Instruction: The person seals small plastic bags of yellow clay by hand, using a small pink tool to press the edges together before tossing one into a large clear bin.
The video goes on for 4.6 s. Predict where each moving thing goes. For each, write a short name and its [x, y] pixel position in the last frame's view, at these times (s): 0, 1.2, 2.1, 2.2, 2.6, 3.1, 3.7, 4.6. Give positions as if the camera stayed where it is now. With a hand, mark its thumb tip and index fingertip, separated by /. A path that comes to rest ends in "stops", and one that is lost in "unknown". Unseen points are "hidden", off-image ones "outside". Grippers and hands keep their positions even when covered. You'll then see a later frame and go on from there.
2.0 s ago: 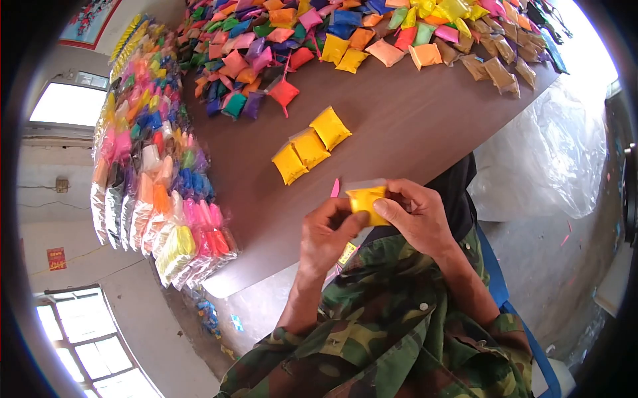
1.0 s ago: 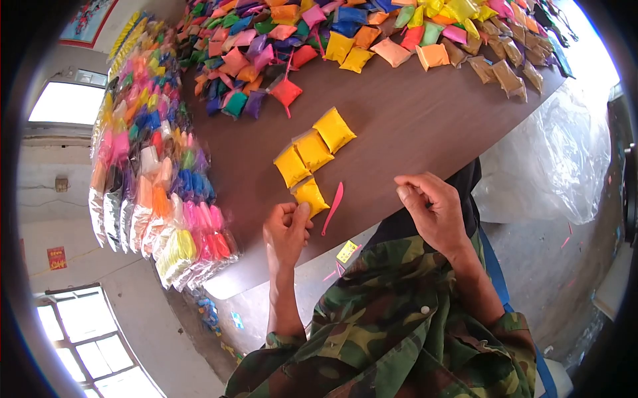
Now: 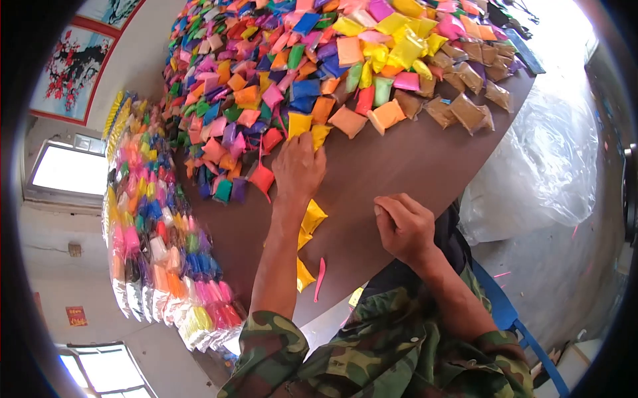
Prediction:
small yellow clay bag: [319, 136] [415, 269] [400, 274] [403, 274] [394, 270] [414, 270] [415, 267] [399, 260]
left hand: [319, 149]/[308, 135] [410, 280]/[407, 267] [403, 276]/[399, 273] [407, 278]/[403, 273] [392, 270]/[391, 264] [410, 272]/[409, 261] [410, 277]/[405, 264] [398, 273]/[393, 266]
right hand: [381, 207]/[380, 202] [421, 269]/[413, 256] [415, 269]/[410, 259] [422, 264]/[412, 259] [466, 238]/[457, 237] [418, 270]/[409, 259] [421, 264]/[415, 261] [408, 271]/[401, 260]

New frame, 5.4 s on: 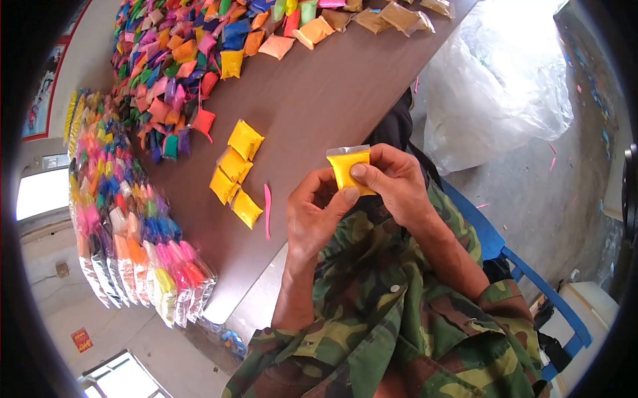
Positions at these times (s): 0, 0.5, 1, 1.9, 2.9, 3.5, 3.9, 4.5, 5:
small yellow clay bag: [350, 169] [334, 179] [333, 184] [330, 175] [333, 174] [335, 106] [327, 123] [329, 123] [334, 119]
small pink plastic tool: [267, 210] [267, 210] [267, 210] [267, 210] [267, 210] [267, 210] [267, 209] [282, 202] [291, 196]
left hand: [352, 185]/[345, 176] [334, 190]/[328, 181] [331, 188]/[326, 180] [335, 186]/[328, 174] [327, 185]/[325, 182] [276, 221]/[267, 218] [275, 230]/[265, 222] [289, 209]/[280, 205] [291, 201]/[286, 201]
right hand: [358, 166]/[349, 163] [339, 176]/[333, 173] [342, 176]/[334, 171] [341, 177]/[335, 162] [339, 175]/[332, 165] [347, 116]/[343, 104] [338, 144]/[331, 127] [341, 146]/[332, 124] [347, 148]/[337, 122]

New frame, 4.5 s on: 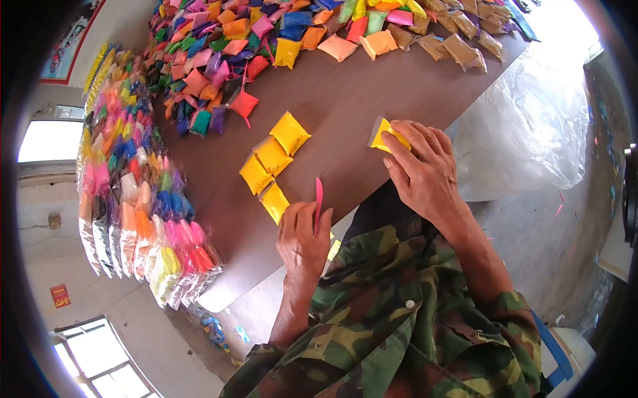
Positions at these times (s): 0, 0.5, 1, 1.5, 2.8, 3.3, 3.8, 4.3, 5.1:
small yellow clay bag: [387, 137] [389, 135] [389, 136] [393, 134] [391, 133] [391, 130] [391, 131] [390, 128] [350, 159]
small pink plastic tool: [318, 204] [328, 200] [333, 198] [378, 137] [367, 124] [388, 140] [369, 128] [371, 115] [278, 190]
left hand: [324, 212]/[317, 206] [329, 205]/[323, 204] [331, 204]/[325, 205] [377, 139]/[371, 136] [364, 123]/[357, 124] [385, 145]/[379, 146] [366, 130]/[359, 130] [366, 117]/[359, 118] [275, 197]/[273, 198]
right hand: [392, 161]/[391, 139] [396, 164]/[396, 139] [391, 164]/[389, 141] [403, 160]/[401, 142] [403, 158]/[403, 142] [406, 164]/[407, 148] [405, 159]/[405, 150] [391, 152]/[402, 140] [364, 182]/[361, 166]

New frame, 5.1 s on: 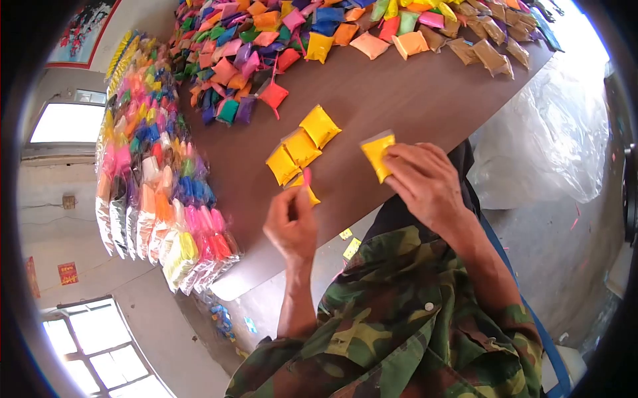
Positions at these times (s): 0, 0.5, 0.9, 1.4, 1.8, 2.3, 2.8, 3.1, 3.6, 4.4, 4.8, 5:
small yellow clay bag: [380, 155] [317, 176] stops
small yellow clay bag: [319, 47] [319, 47] [319, 47] [319, 47] [318, 47] [339, 73] [383, 158] [380, 177] [407, 196] [411, 206] [408, 189] [408, 190]
small pink plastic tool: [306, 182] [272, 201] [276, 199] [276, 201] [278, 202] [275, 201] [284, 217] [285, 224] stops
left hand: [303, 188]/[300, 190] [267, 206]/[268, 208] [269, 205]/[269, 205] [270, 205]/[270, 206] [271, 205]/[271, 207] [270, 205]/[268, 205] [277, 222]/[273, 220] [372, 190]/[361, 173] [419, 201]/[409, 188] [416, 202]/[412, 186] [416, 193]/[407, 179] [417, 194]/[405, 180]
right hand: [392, 180]/[391, 163] [330, 192]/[320, 182] [331, 194]/[319, 181] [335, 150]/[327, 141] [328, 53]/[311, 43] [337, 71]/[328, 61] [377, 159]/[375, 141] [385, 188]/[382, 169] [424, 188]/[414, 187] [430, 210]/[431, 189] [433, 198]/[432, 194] [436, 198]/[434, 194]

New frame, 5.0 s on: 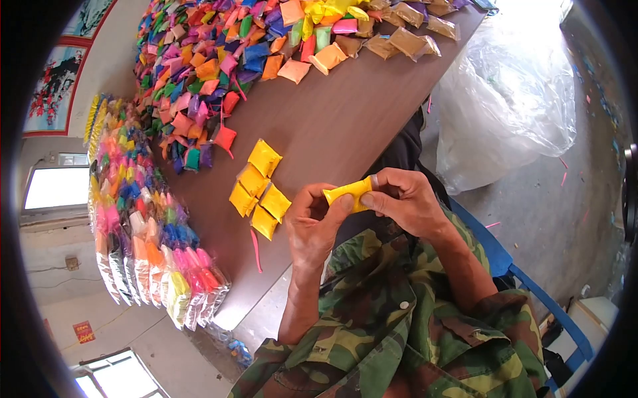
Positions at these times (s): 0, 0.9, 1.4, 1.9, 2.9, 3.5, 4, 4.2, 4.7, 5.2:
small yellow clay bag: [350, 196] [352, 199] [342, 189] [349, 188] [350, 187] [349, 188] [340, 189] [340, 184] [318, 153] [305, 147]
left hand: [346, 199]/[335, 190] [354, 203]/[349, 192] [333, 196]/[332, 189] [340, 193]/[340, 186] [346, 195]/[347, 186] [352, 203]/[347, 190] [346, 197]/[341, 190] [346, 195]/[344, 188] [307, 223]/[308, 221] [233, 240]/[235, 240]
right hand: [366, 199]/[366, 195] [362, 187]/[359, 185] [356, 193]/[352, 182] [358, 193]/[354, 178] [362, 182]/[357, 171] [361, 179]/[356, 172] [354, 185]/[351, 174] [351, 181]/[349, 166] [329, 144]/[333, 126] [331, 170]/[319, 144]

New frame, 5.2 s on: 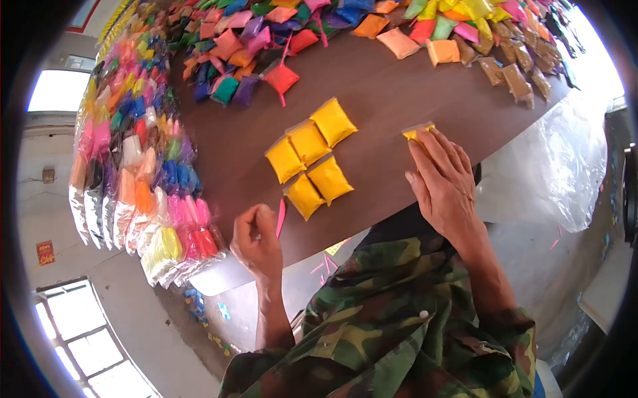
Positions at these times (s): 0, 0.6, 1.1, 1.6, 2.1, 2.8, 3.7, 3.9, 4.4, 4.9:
small yellow clay bag: [423, 143] [424, 147] [426, 145] [441, 155] [443, 151] [443, 156] [445, 154] [444, 153] [448, 154] [449, 154]
small pink plastic tool: [280, 218] [282, 216] [257, 199] [406, 154] [421, 145] [433, 128] [419, 142] [414, 125] [411, 135] [437, 121]
left hand: [262, 210]/[262, 209] [279, 225]/[275, 223] [257, 209]/[254, 212] [404, 159]/[401, 147] [419, 146]/[416, 144] [430, 124]/[425, 123] [417, 140]/[413, 141] [413, 126]/[409, 125] [411, 137]/[408, 135] [438, 118]/[431, 120]
right hand: [416, 172]/[418, 140] [415, 179]/[419, 141] [415, 185]/[423, 142] [441, 186]/[441, 159] [444, 182]/[442, 159] [441, 185]/[440, 160] [439, 187]/[443, 162] [437, 186]/[442, 162] [440, 185]/[446, 162] [439, 183]/[447, 159]

